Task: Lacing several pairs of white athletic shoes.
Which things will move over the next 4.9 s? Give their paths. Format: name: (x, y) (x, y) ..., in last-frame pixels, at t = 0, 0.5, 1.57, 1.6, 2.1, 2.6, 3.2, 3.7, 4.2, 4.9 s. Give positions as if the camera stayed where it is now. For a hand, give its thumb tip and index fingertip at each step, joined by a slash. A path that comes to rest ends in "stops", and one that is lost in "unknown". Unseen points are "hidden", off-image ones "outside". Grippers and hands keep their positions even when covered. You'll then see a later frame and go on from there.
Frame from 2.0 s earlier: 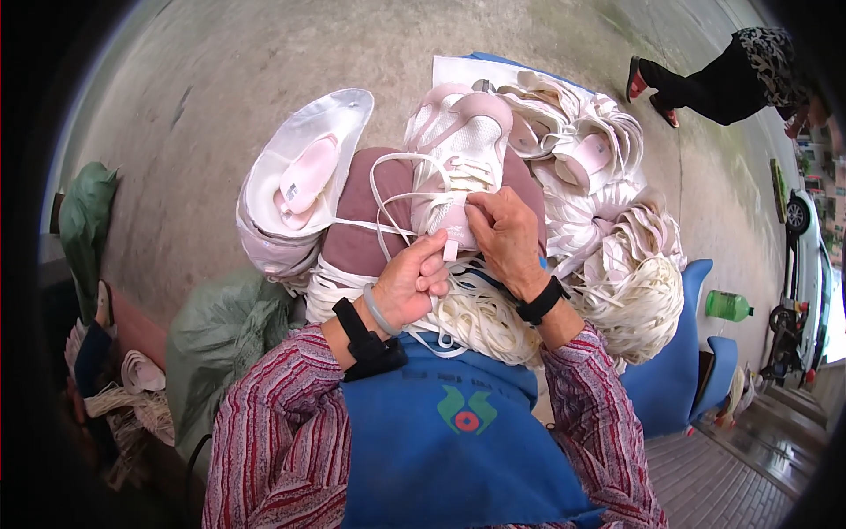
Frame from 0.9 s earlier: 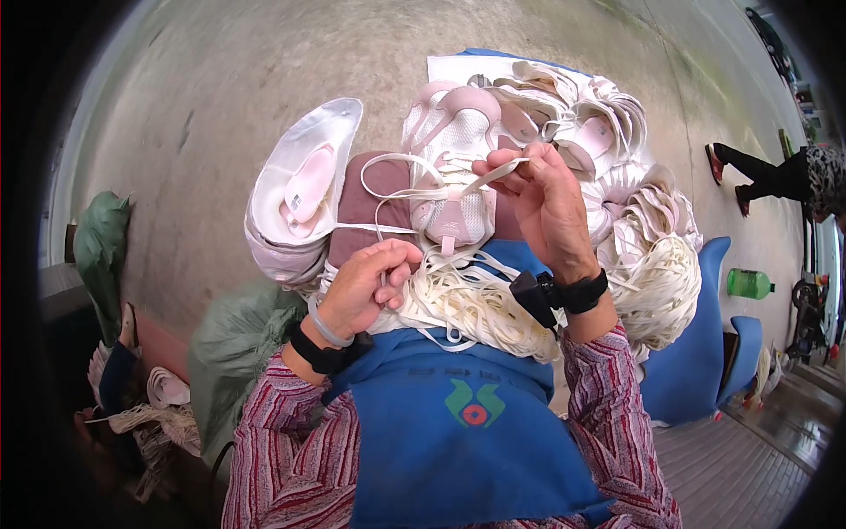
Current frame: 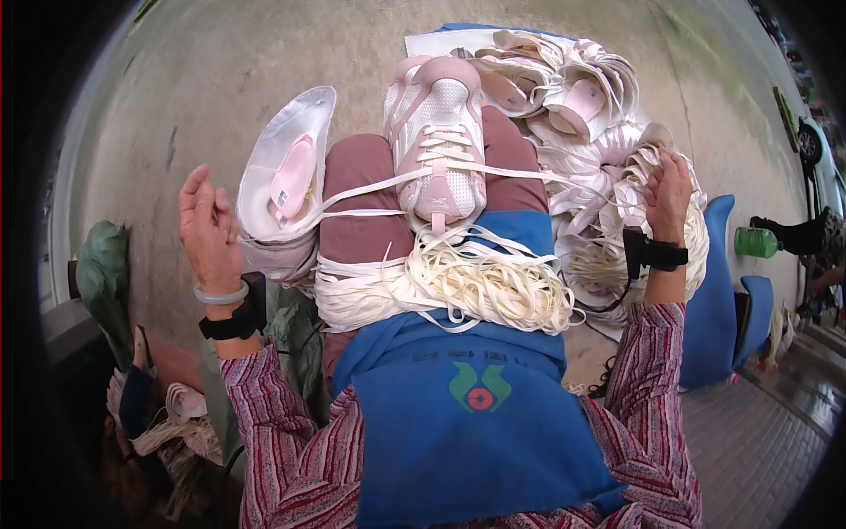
white and pink shoe upper: (440, 143) (440, 143) (441, 142) (442, 140) (442, 142) (442, 138) (440, 132) (444, 119) (448, 125) (448, 125)
white flat shoelace: (443, 156) (442, 156) (442, 155) (443, 154) (443, 154) (443, 151) (439, 146) (439, 132) (434, 168) (448, 149)
left hand: (205, 188)/(208, 170) (397, 192)/(398, 195) (400, 166)/(397, 173) (400, 168)/(396, 174) (403, 168)/(395, 173) (415, 197)/(408, 161) (395, 188)/(411, 170) (404, 170)/(406, 167) (380, 164)/(382, 156) (446, 178)/(477, 205)
right hand: (664, 155)/(659, 159) (489, 191)/(491, 195) (493, 178)/(496, 182) (492, 178)/(495, 182) (486, 168)/(493, 177) (473, 197)/(489, 176) (459, 189)/(463, 178) (432, 175)/(443, 165) (458, 164)/(451, 159) (457, 346)/(458, 348)

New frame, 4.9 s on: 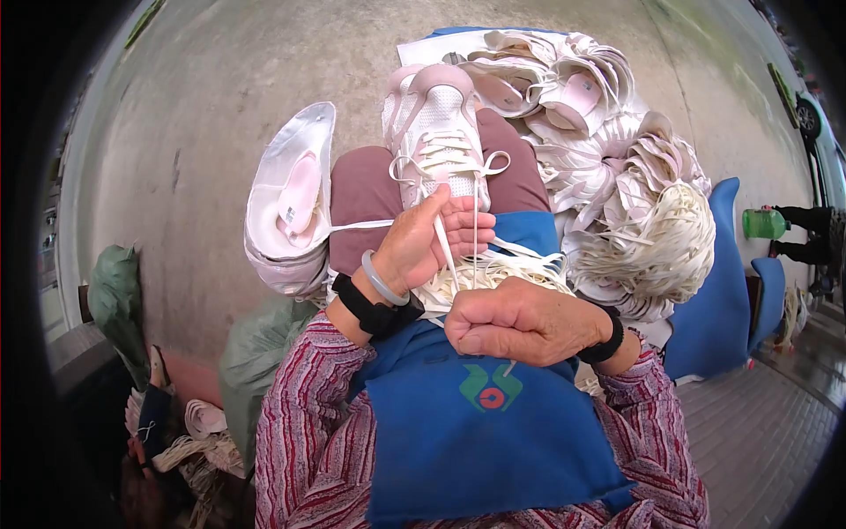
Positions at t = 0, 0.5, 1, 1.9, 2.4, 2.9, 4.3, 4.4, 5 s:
white and pink shoe upper: (442, 138) (442, 138) (439, 147) (428, 139) (428, 150) (433, 154) (437, 146) stops
white flat shoelace: (444, 159) (443, 163) (442, 160) (421, 170) (420, 203) (429, 174) (438, 160) (439, 162) (446, 162)
left hand: (446, 185)/(479, 209) (451, 220)/(467, 239) (430, 245)/(435, 265) (426, 257)/(428, 282) (418, 254)/(423, 277) (403, 256)/(413, 274) (380, 230)/(386, 247) (367, 229)/(375, 246) (450, 270)/(450, 290)
right hand: (463, 349)/(465, 351) (501, 288)/(492, 286) (478, 174)/(484, 164) (435, 171)/(443, 160) (419, 145)/(421, 137) (421, 123)/(431, 120) (479, 140)/(477, 138) (496, 150)/(493, 148) (486, 230)/(486, 235)

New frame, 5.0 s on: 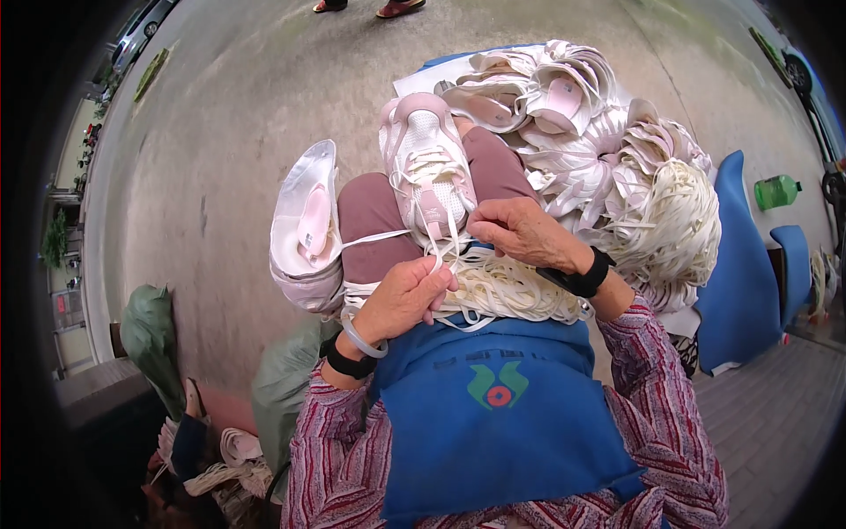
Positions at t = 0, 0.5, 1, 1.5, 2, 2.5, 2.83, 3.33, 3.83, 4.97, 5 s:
left hand: (446, 268)/(451, 288) (451, 280)/(458, 295) (429, 219)/(452, 228) (299, 230)/(309, 246) (239, 240)/(251, 256) (383, 261)/(387, 259) (371, 255)/(375, 253) (397, 220)/(396, 222) (393, 210)/(392, 209) stops
right hand: (474, 229)/(478, 235) (447, 241)/(467, 247) (448, 249)/(453, 259) (507, 195)/(510, 205) (526, 187)/(525, 184) (512, 222)/(507, 220) (499, 201)/(499, 197) (492, 192)/(496, 189) (487, 193)/(489, 191) (475, 205)/(490, 195) (473, 208)/(489, 196)

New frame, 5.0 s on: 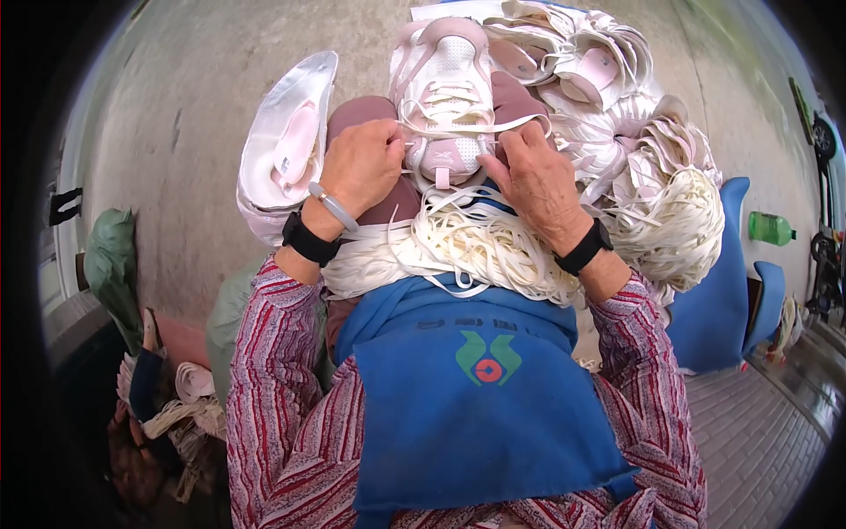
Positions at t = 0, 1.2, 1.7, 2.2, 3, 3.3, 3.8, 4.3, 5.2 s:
left hand: (398, 137)/(394, 142) (405, 138)/(403, 137) (406, 137)/(406, 140) (408, 136)/(406, 140) (419, 107)/(416, 96) (408, 382)/(426, 368) unknown
right hand: (488, 159)/(509, 150) (465, 130)/(467, 119) (443, 153)/(448, 152) (433, 150)/(429, 146) (503, 128)/(510, 126) (493, 104)/(499, 100) (457, 124)/(467, 122) (460, 101)/(468, 102) (500, 99)/(496, 101)

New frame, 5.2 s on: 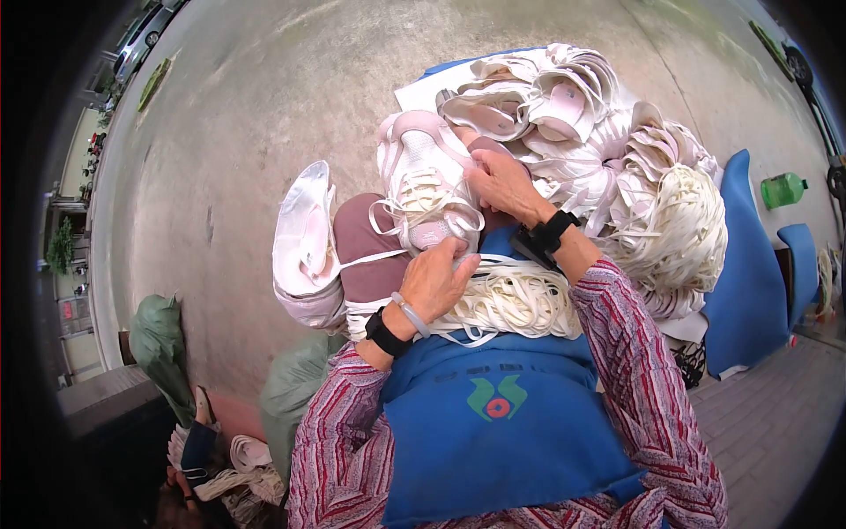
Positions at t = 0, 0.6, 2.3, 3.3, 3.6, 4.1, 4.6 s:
white and pink shoe upper: (427, 183) (427, 185) (296, 225) stops
white flat shoelace: (423, 201) (405, 203) hidden hidden hidden hidden hidden
white and pink shoe upper: hidden hidden (421, 169) (424, 190) (420, 191) (426, 180) (426, 188)
left hand: (474, 257)/(458, 250) (454, 239)/(454, 238) (400, 192)/(386, 180) (420, 236)/(397, 203) (421, 245)/(397, 210) (440, 243)/(415, 209) (429, 250)/(427, 251)
right hand: (471, 169)/(472, 169) (478, 186)/(468, 165) (453, 180)/(453, 172) (460, 222)/(466, 198) (461, 225)/(465, 202) (473, 212)/(474, 192) (543, 234)/(541, 231)

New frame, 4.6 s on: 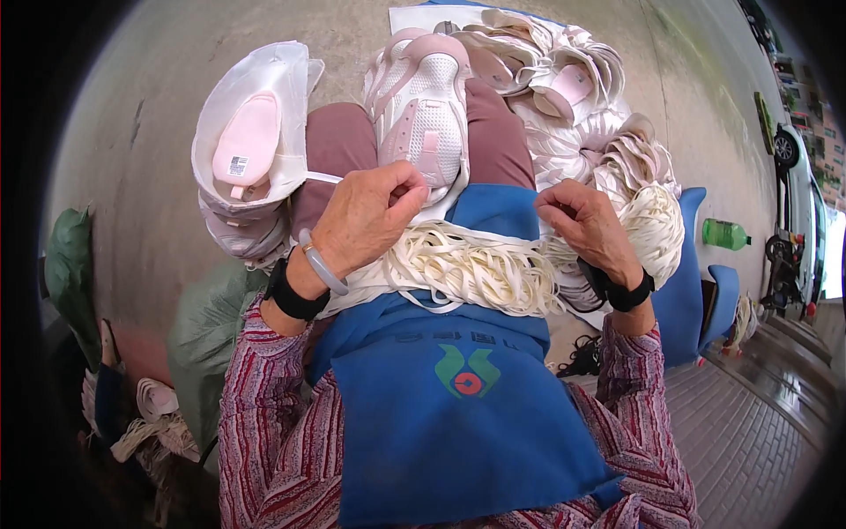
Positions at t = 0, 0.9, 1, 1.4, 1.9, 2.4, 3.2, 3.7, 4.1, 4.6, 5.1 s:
white flat shoelace: hidden (505, 239) (502, 233) (556, 205) (613, 159) (514, 115) (428, 112) (394, 120) (403, 117) stops
left hand: (422, 193)/(415, 193) (476, 231)/(474, 227) (483, 229)/(478, 226) (504, 212)/(490, 224) (496, 135)/(495, 175) (280, 47)/(297, 62) (270, 130)/(279, 142) (312, 142)/(293, 143) (322, 164)/(307, 171) (315, 159)/(301, 152) (326, 139)/(310, 136)
right hand: (547, 210)/(543, 206) (533, 242)/(534, 233) (520, 238)/(522, 229) (610, 210)/(593, 212) (730, 197)/(727, 192) (729, 154)/(704, 136) (560, 193)/(550, 168) (420, 156)/(424, 146) (441, 152)/(443, 145) (482, 120)/(482, 112) (470, 115)/(468, 115)

